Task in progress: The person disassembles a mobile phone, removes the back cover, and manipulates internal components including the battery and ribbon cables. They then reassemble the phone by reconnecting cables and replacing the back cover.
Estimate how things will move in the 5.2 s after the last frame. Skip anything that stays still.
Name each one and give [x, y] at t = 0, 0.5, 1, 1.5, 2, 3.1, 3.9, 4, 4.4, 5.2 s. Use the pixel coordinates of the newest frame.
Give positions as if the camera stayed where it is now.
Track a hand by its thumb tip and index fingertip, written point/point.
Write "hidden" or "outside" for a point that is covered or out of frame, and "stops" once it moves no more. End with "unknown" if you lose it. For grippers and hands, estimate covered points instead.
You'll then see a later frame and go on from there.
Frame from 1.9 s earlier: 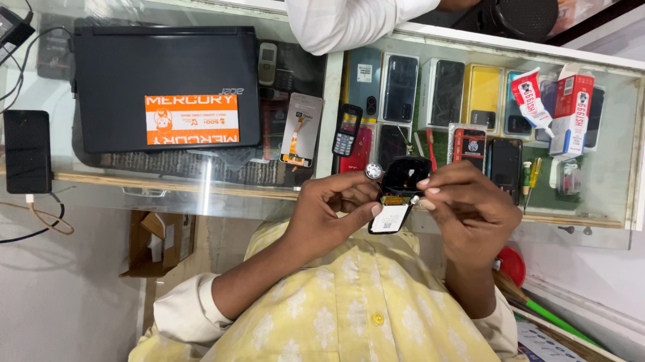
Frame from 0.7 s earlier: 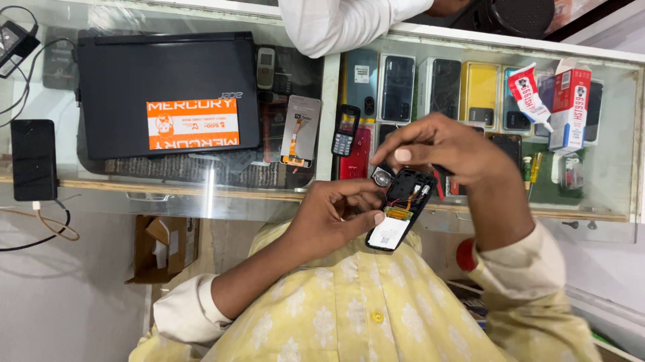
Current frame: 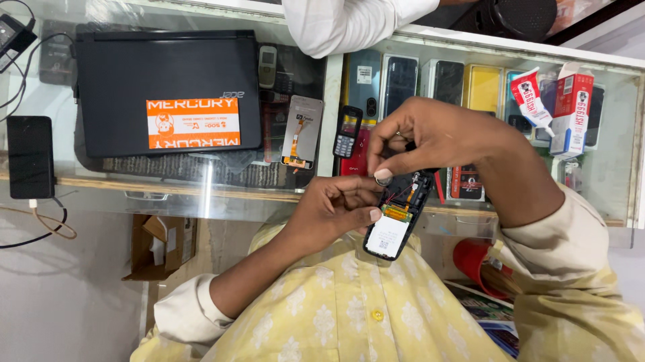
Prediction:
opened black keypad phone body: [397, 215] [395, 219] [396, 214] [395, 212] [393, 213] [394, 207] [392, 202] [392, 198] [394, 196] [395, 202]
small black plastic phone cover piece: hidden hidden [446, 178] [445, 181] hidden [482, 189] [473, 176] [455, 170] [434, 178] [412, 181]
left hand: [376, 213]/[385, 194] [376, 216]/[385, 189] [377, 216]/[387, 187] [378, 213]/[387, 185] [378, 217]/[384, 187] [375, 212]/[381, 182] [372, 208]/[377, 178] [372, 205]/[377, 174] [375, 203]/[379, 174] [378, 208]/[383, 178]
right hand: [382, 178]/[377, 177] [406, 190]/[397, 179] [406, 188]/[408, 175] [404, 185]/[413, 171] [405, 184]/[404, 172] [459, 141]/[452, 138] [508, 117]/[464, 137] [483, 118]/[446, 129] [438, 174]/[446, 158] [426, 177]/[436, 162]

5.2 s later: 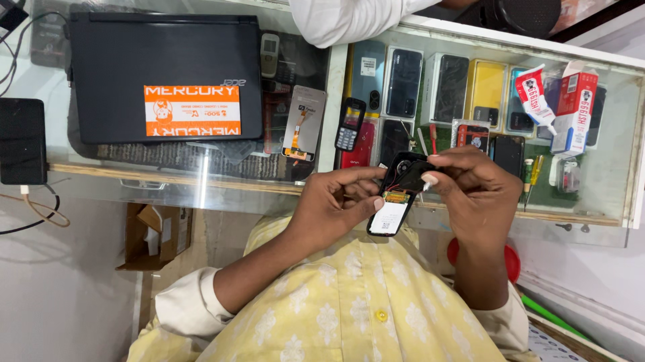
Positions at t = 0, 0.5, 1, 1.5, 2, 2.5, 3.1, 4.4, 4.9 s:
opened black keypad phone body: [396, 197] [397, 199] [397, 200] [396, 203] [391, 202] [388, 203] [380, 209] stops
small black plastic phone cover piece: [414, 176] [412, 175] [411, 175] [411, 175] [406, 176] [401, 178] [389, 182] stops
left hand: [379, 203]/[385, 173] [382, 204]/[387, 174] [379, 204]/[387, 174] [379, 206]/[386, 178] [373, 205]/[381, 178] [370, 206]/[380, 178] [365, 199]/[371, 178] [365, 198]/[378, 185] [368, 200]/[381, 186]
right hand: [428, 173]/[439, 158] [429, 172]/[440, 158] [428, 173]/[436, 159] [426, 173]/[436, 161] [423, 171]/[431, 166] [416, 172]/[426, 160] [402, 180]/[408, 168] [394, 176]/[397, 168] [394, 174]/[396, 164]

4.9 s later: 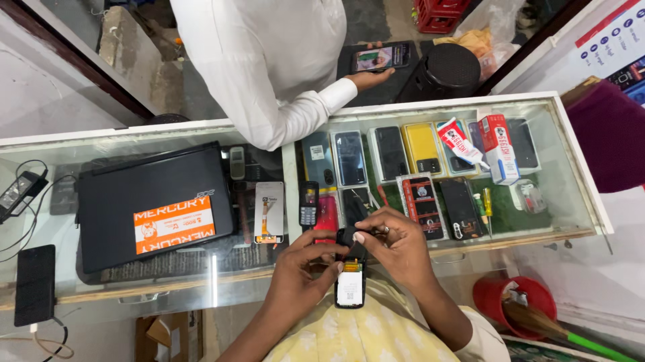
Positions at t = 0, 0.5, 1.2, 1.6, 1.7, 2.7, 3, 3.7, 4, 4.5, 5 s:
opened black keypad phone body: [351, 268] [373, 271] [403, 273] [402, 266] [403, 264] [390, 263] [387, 265] [395, 282] [400, 282] [398, 271] [401, 270]
small black plastic phone cover piece: [355, 243] [375, 243] [402, 248] [400, 242] [401, 240] [391, 241] [388, 243] [400, 260] [403, 261] [399, 249] [400, 249]
left hand: [340, 266]/[348, 250] [363, 265]/[369, 253] [392, 271]/[384, 227] [391, 265]/[383, 223] [392, 264]/[384, 223] [378, 260]/[374, 240] [378, 254]/[372, 245] [388, 264]/[379, 259] [389, 267]/[385, 261] [384, 265]/[380, 257] [389, 269]/[386, 259]
right hand: [360, 236]/[359, 227] [382, 238]/[381, 229] [414, 240]/[413, 230] [411, 233]/[411, 224] [413, 229]/[414, 222] [399, 232]/[398, 225] [395, 235]/[395, 230] [406, 252]/[407, 245] [410, 252]/[411, 245] [410, 240]/[411, 234] [408, 240]/[410, 232]

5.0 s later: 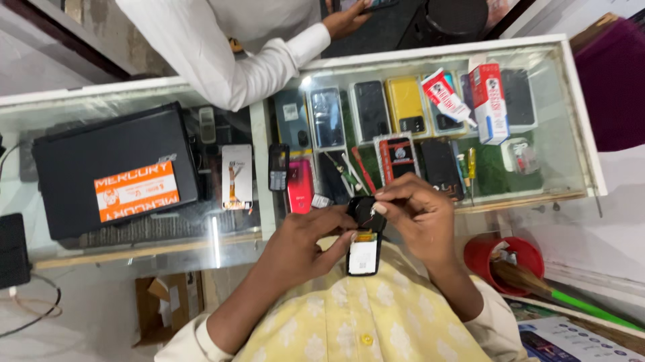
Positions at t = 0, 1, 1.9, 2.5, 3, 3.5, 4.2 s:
opened black keypad phone body: [365, 237] [373, 239] [370, 243] [372, 247] [371, 243] [356, 233] [353, 224]
small black plastic phone cover piece: [370, 214] [378, 214] [375, 218] [376, 224] [437, 189] hidden hidden
left hand: [353, 236]/[350, 226] [360, 232]/[361, 226] [351, 227]/[350, 217] [363, 243]/[368, 201] [359, 241]/[366, 199] [343, 226]/[349, 190] [336, 216]/[343, 191]
right hand: [379, 205]/[381, 198] [386, 203]/[390, 194] [387, 208]/[390, 198] [388, 212]/[391, 201] [457, 177]/[451, 166] outside/[494, 355] outside/[468, 320]

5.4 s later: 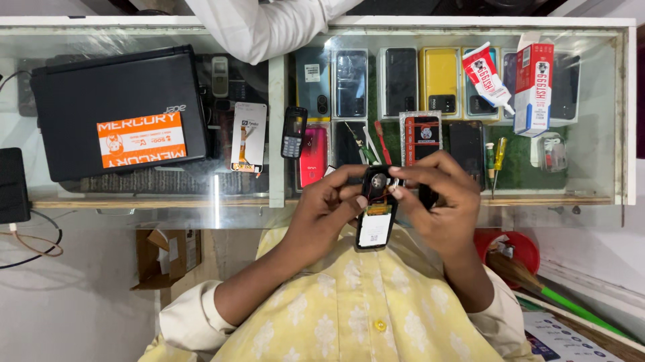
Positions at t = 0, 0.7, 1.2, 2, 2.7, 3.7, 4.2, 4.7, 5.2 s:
opened black keypad phone body: [377, 209] [374, 212] [372, 222] [370, 224] [369, 221] [369, 223] [371, 226] [377, 220] [380, 207]
small black plastic phone cover piece: [427, 196] [416, 201] [413, 204] [406, 186] [397, 197] [393, 198] [394, 202] [398, 199] [397, 185]
left hand: [364, 199]/[375, 174] [364, 201]/[369, 153] [367, 192]/[375, 191] [369, 197]/[373, 190] [365, 193]/[365, 188] [368, 197]/[365, 195] [370, 203]/[370, 199] [371, 203]/[376, 193] [373, 186]/[379, 174]
right hand: [396, 188]/[399, 170] [379, 197]/[386, 181] [377, 198]/[384, 173] [405, 185]/[410, 161] [405, 195]/[403, 178] [388, 203]/[381, 186] [388, 209]/[389, 180] [394, 208]/[403, 180] [398, 186]/[406, 169]

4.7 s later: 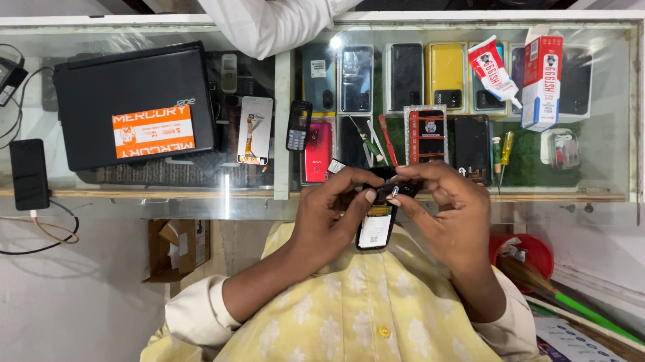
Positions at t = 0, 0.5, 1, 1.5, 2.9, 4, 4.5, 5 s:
opened black keypad phone body: [378, 210] [381, 197] [371, 187] [347, 195] [296, 215] [355, 186] [348, 193] [353, 193]
small black plastic phone cover piece: [399, 190] [399, 176] [387, 163] [358, 167] [318, 193] [365, 161] [365, 170] [369, 170]
left hand: [372, 193]/[377, 184] [374, 177]/[380, 164] [363, 161]/[372, 151] [340, 159]/[349, 155] [291, 212]/[292, 160] [351, 193]/[326, 132] [346, 198]/[327, 133] [349, 201]/[334, 134]
right hand: [395, 199]/[404, 171] [399, 178]/[408, 160] [380, 161]/[391, 146] [393, 149]/[389, 140] [333, 195]/[319, 170] [392, 152]/[371, 144] [382, 161]/[382, 147] [387, 157]/[390, 146]

